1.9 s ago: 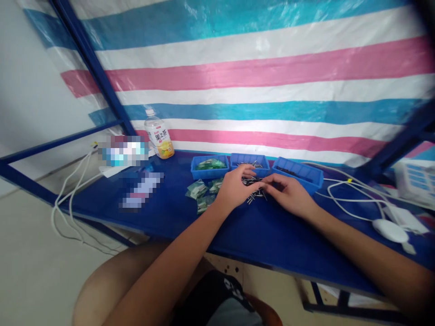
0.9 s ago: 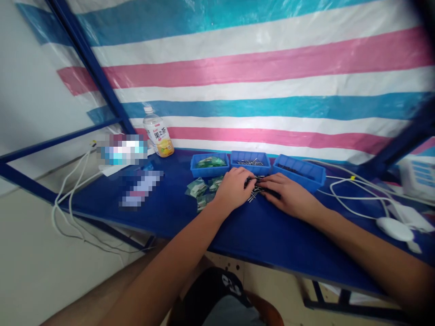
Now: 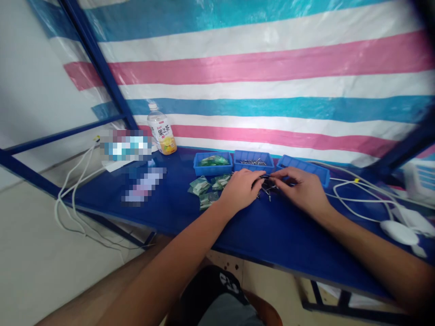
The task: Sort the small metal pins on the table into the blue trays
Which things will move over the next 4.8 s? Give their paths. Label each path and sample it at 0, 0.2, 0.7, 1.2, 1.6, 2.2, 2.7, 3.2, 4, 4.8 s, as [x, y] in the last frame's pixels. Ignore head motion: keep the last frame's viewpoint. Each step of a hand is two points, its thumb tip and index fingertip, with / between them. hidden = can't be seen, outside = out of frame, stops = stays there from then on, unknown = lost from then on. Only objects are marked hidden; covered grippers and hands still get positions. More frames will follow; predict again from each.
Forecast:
left hand: [262, 180]/[268, 174] [263, 181]/[273, 176] [262, 181]/[262, 180] [265, 183]/[267, 173] [264, 180]/[269, 168] [261, 179]/[259, 176] [263, 184]/[263, 181] [267, 184]/[267, 177] [265, 183]/[270, 176] [266, 181]/[263, 178]
right hand: [274, 179]/[272, 178] [269, 184]/[270, 184] [273, 181]/[271, 177] [271, 188]/[267, 184] [274, 182]/[270, 178] [272, 183]/[269, 179] [273, 185]/[272, 185] [271, 188]/[271, 187] [269, 188]/[266, 182] [269, 186]/[267, 190]

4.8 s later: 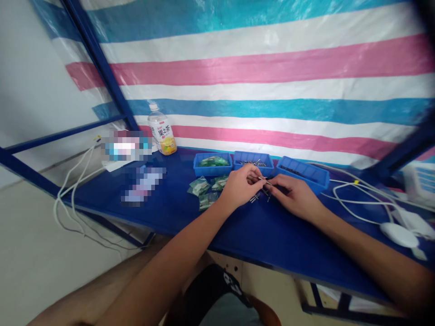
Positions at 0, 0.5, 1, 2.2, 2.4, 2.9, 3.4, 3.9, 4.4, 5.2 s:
small metal pin: [264, 179] [264, 178] [274, 164] hidden hidden hidden hidden hidden hidden hidden
right hand: [269, 187]/[266, 191] [268, 188]/[271, 198] [274, 171]/[269, 179] [273, 186]/[266, 185] [274, 185]/[268, 185] [273, 186]/[266, 185] [275, 183]/[267, 177] [270, 185]/[268, 178] [270, 190]/[268, 179] [269, 187]/[267, 187]

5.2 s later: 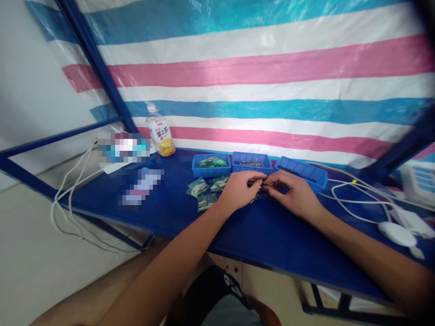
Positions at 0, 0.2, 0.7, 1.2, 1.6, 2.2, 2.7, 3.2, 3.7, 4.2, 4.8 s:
left hand: [260, 182]/[269, 178] [258, 181]/[264, 180] [262, 186]/[261, 184] [257, 180]/[260, 176] [258, 180]/[261, 176] [258, 180]/[261, 176] [258, 181]/[261, 176] [258, 180]/[261, 177] [259, 181]/[261, 177] [263, 182]/[271, 177] [256, 185]/[260, 183]
right hand: [267, 187]/[266, 188] [266, 188]/[263, 187] [269, 186]/[265, 182] [264, 198]/[254, 196] [265, 196]/[259, 196] [263, 198]/[252, 196] [262, 198]/[255, 196] [263, 197]/[252, 197] [267, 195]/[262, 195] [272, 185]/[269, 185] [268, 184]/[267, 181]

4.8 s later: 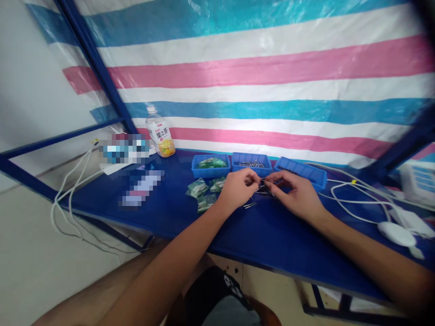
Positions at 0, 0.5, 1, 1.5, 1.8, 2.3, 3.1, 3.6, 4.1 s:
left hand: [255, 185]/[259, 183] [259, 188]/[262, 185] [260, 186]/[263, 176] [264, 186]/[270, 180] [261, 186]/[264, 181] [257, 189]/[261, 186] [262, 182]/[262, 173] [257, 178]/[259, 172] [254, 177]/[257, 171]
right hand: [268, 184]/[267, 181] [268, 188]/[266, 187] [270, 192]/[263, 180] [269, 186]/[268, 186] [268, 188]/[264, 184] [267, 186]/[265, 185] [265, 187]/[265, 190] [274, 176]/[276, 184] [278, 180]/[279, 166]

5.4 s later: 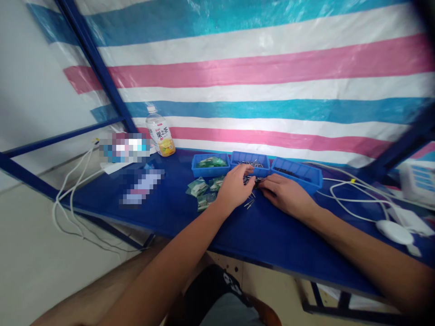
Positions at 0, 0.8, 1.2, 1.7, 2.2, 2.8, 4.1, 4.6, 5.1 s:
small metal pin: hidden [263, 179] [264, 180] [264, 177] [261, 180] [262, 182] [259, 177] [260, 180] [271, 163]
left hand: [254, 178]/[255, 170] [260, 182]/[264, 182] [262, 180]/[263, 181] [262, 179]/[266, 175] [260, 180]/[264, 177] [261, 184]/[261, 180] [259, 181]/[252, 172] [260, 184]/[260, 173] [262, 189]/[261, 185]
right hand: [264, 190]/[257, 191] [268, 180]/[268, 178] [268, 184]/[267, 184] [270, 180]/[269, 176] [266, 186]/[262, 181] [268, 185]/[265, 186] [271, 182]/[266, 172] [265, 187]/[261, 187] [274, 170]/[271, 176]

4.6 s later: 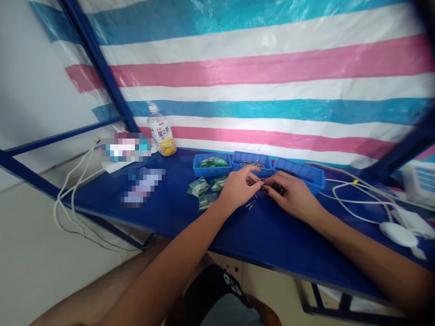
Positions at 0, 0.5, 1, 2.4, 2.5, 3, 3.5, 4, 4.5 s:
small metal pin: [262, 180] [273, 163] hidden hidden hidden hidden hidden hidden hidden
left hand: [262, 184]/[262, 173] [264, 189]/[262, 185] [260, 192]/[261, 185] [260, 185]/[266, 175] [260, 186]/[266, 178] [261, 184]/[269, 179] [264, 180]/[266, 168] [262, 183]/[266, 176] [266, 185]/[265, 172]
right hand: [267, 187]/[262, 188] [277, 170]/[273, 177] [270, 187]/[265, 185] [271, 182]/[268, 183] [270, 182]/[268, 183] [271, 182]/[269, 173] [266, 185]/[265, 173] [271, 182]/[267, 177] [268, 188]/[268, 179]

